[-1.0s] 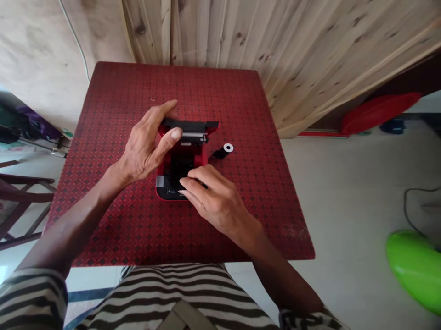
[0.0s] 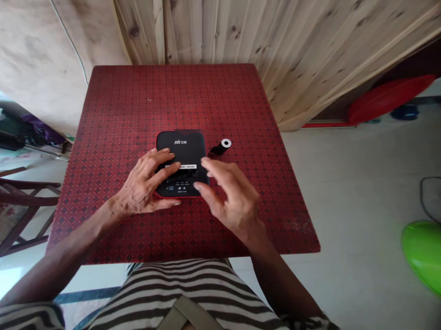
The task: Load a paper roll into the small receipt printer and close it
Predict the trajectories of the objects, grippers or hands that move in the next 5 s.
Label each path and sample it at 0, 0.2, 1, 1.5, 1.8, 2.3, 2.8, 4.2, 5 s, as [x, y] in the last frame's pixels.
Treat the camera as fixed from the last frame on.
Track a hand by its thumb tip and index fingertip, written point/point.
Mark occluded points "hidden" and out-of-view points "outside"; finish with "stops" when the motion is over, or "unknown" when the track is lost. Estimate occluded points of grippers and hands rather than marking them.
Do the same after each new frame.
black paper roll with white ends: [178, 163] [178, 163] [178, 163] [178, 163] [178, 163] [178, 163] [178, 163] [221, 210] [205, 205]
left hand: [178, 203]/[181, 165] [174, 199]/[165, 170] [168, 197]/[159, 178] [168, 196]/[159, 180] [169, 197]/[159, 179] [169, 198]/[158, 179] [169, 199]/[158, 181] [169, 198]/[158, 176] [168, 197]/[159, 176]
right hand: [202, 182]/[197, 166] [218, 170]/[210, 164] [202, 179]/[195, 171] [205, 173]/[198, 169] [204, 173]/[198, 169] [204, 172]/[196, 167] [205, 171]/[196, 168] [217, 218]/[211, 202] [222, 152]/[228, 134]

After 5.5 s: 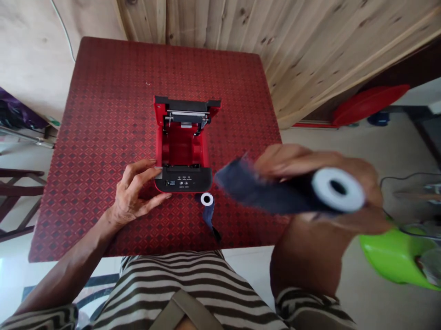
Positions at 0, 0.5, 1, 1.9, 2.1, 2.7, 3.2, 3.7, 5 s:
black paper roll with white ends: [324, 192] [178, 153] [178, 150] [181, 156] stops
left hand: [170, 193]/[160, 169] [169, 195]/[160, 171] [168, 194]/[160, 169] [173, 124]/[178, 90] [176, 176]/[184, 137] [177, 199]/[186, 159] [170, 196]/[160, 164] [168, 194]/[162, 171] [169, 193]/[161, 170]
right hand: [273, 200]/[243, 166] [187, 155]/[180, 154] [186, 151]/[177, 153] [189, 171]/[178, 175] [189, 177]/[176, 178] [187, 177]/[176, 177] [224, 151]/[214, 153] [204, 158]/[202, 164] [214, 155]/[209, 152]

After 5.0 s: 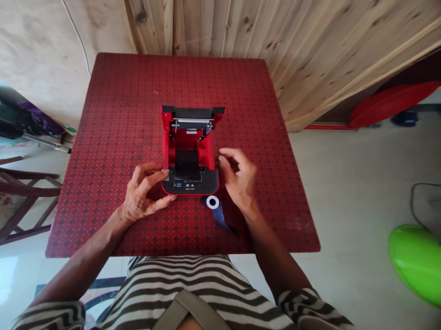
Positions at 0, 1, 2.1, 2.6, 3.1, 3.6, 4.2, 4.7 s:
black paper roll with white ends: [212, 203] [212, 203] [212, 203] [232, 187] [184, 154] [184, 156] stops
black paper roll with white ends: [187, 160] [229, 140] [234, 137] stops
left hand: [175, 194]/[167, 172] [174, 195]/[167, 171] [175, 194]/[167, 171] [174, 195]/[166, 170] [174, 196]/[167, 170] [173, 195]/[167, 170] [169, 172]/[161, 132] [168, 143]/[185, 121]
right hand: [219, 157]/[214, 155] [220, 148]/[222, 134] [217, 203]/[207, 193] [224, 196]/[215, 181] [191, 155]/[185, 160] [190, 154]/[185, 157] [189, 169]/[186, 172] [196, 181]/[188, 179]

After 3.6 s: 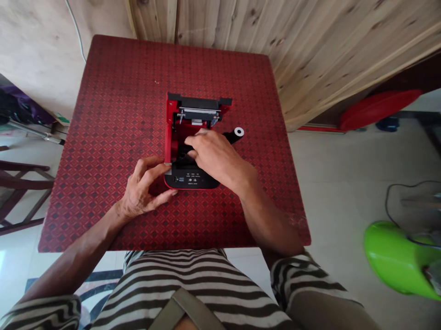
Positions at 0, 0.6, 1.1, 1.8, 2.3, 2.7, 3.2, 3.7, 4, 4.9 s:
red and black receipt printer: [194, 148] [195, 149] [195, 153] [192, 153] [192, 154] [191, 155] [190, 156] [191, 158] [191, 155] [194, 149]
left hand: [175, 190]/[169, 164] [175, 165]/[167, 123] [176, 135]/[192, 113] [186, 201]/[193, 159] [187, 199]/[192, 158] [176, 192]/[173, 167] stops
right hand: [192, 149]/[186, 152] [193, 163]/[189, 166] [201, 176]/[191, 174] [203, 179]/[195, 175] [207, 180]/[202, 169] [219, 167]/[212, 163] [213, 170]/[207, 165] [215, 170]/[208, 166] [213, 170]/[206, 164] [188, 146]/[184, 147]

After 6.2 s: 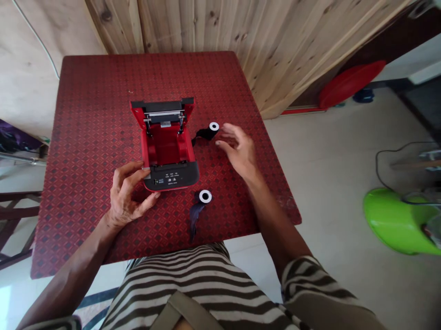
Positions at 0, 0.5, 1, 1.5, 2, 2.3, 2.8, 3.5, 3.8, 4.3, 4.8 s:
red and black receipt printer: [167, 152] [170, 151] [169, 150] [170, 151] [167, 151] [167, 151] [170, 156] [170, 157] stops
black paper roll with white ends: [212, 129] [282, 145] [166, 151] [166, 152] [164, 156] stops
left hand: [159, 191]/[149, 170] [160, 193]/[149, 170] [160, 194]/[149, 171] [160, 194]/[149, 171] [150, 191]/[143, 163] [145, 122]/[136, 85] [165, 201]/[168, 156] [169, 200]/[167, 158] [160, 195]/[147, 169] [159, 194]/[149, 173] [158, 192]/[148, 173]
right hand: [216, 143]/[220, 127] [266, 160]/[240, 138] [173, 153]/[165, 154] [174, 146]/[165, 152] [170, 171]/[160, 169] [173, 170]/[169, 177] [177, 174]/[170, 175] [180, 173]/[174, 168] [200, 145]/[195, 149] [191, 152]/[194, 161] [190, 152]/[190, 158]

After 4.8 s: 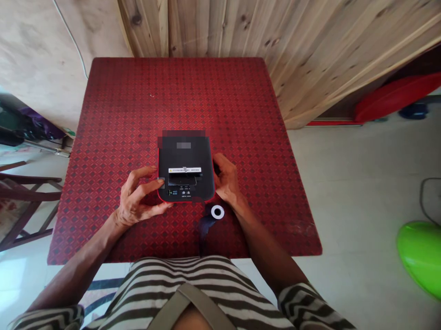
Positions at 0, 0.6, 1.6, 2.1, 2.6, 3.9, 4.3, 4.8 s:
red and black receipt printer: [185, 169] [185, 162] [186, 162] [184, 163] [184, 160] [187, 161] [185, 163] [188, 165]
black paper roll with white ends: [216, 212] [216, 212] [216, 212] [216, 212] [216, 211] [179, 160] [179, 165] hidden
black paper roll with white ends: [180, 168] [180, 168] [238, 145] [236, 148] stops
left hand: [170, 200]/[162, 182] [171, 201]/[162, 178] [172, 202]/[161, 176] [172, 200]/[162, 175] [173, 201]/[163, 176] [171, 203]/[163, 177] [158, 173]/[152, 133] [176, 201]/[183, 154]
right hand: [206, 162]/[205, 168] [195, 164]/[189, 163] [227, 156]/[232, 144] [228, 155]/[237, 143] [217, 216]/[210, 203] [187, 159]/[173, 160] [182, 179]/[176, 177] [195, 189]/[183, 189]

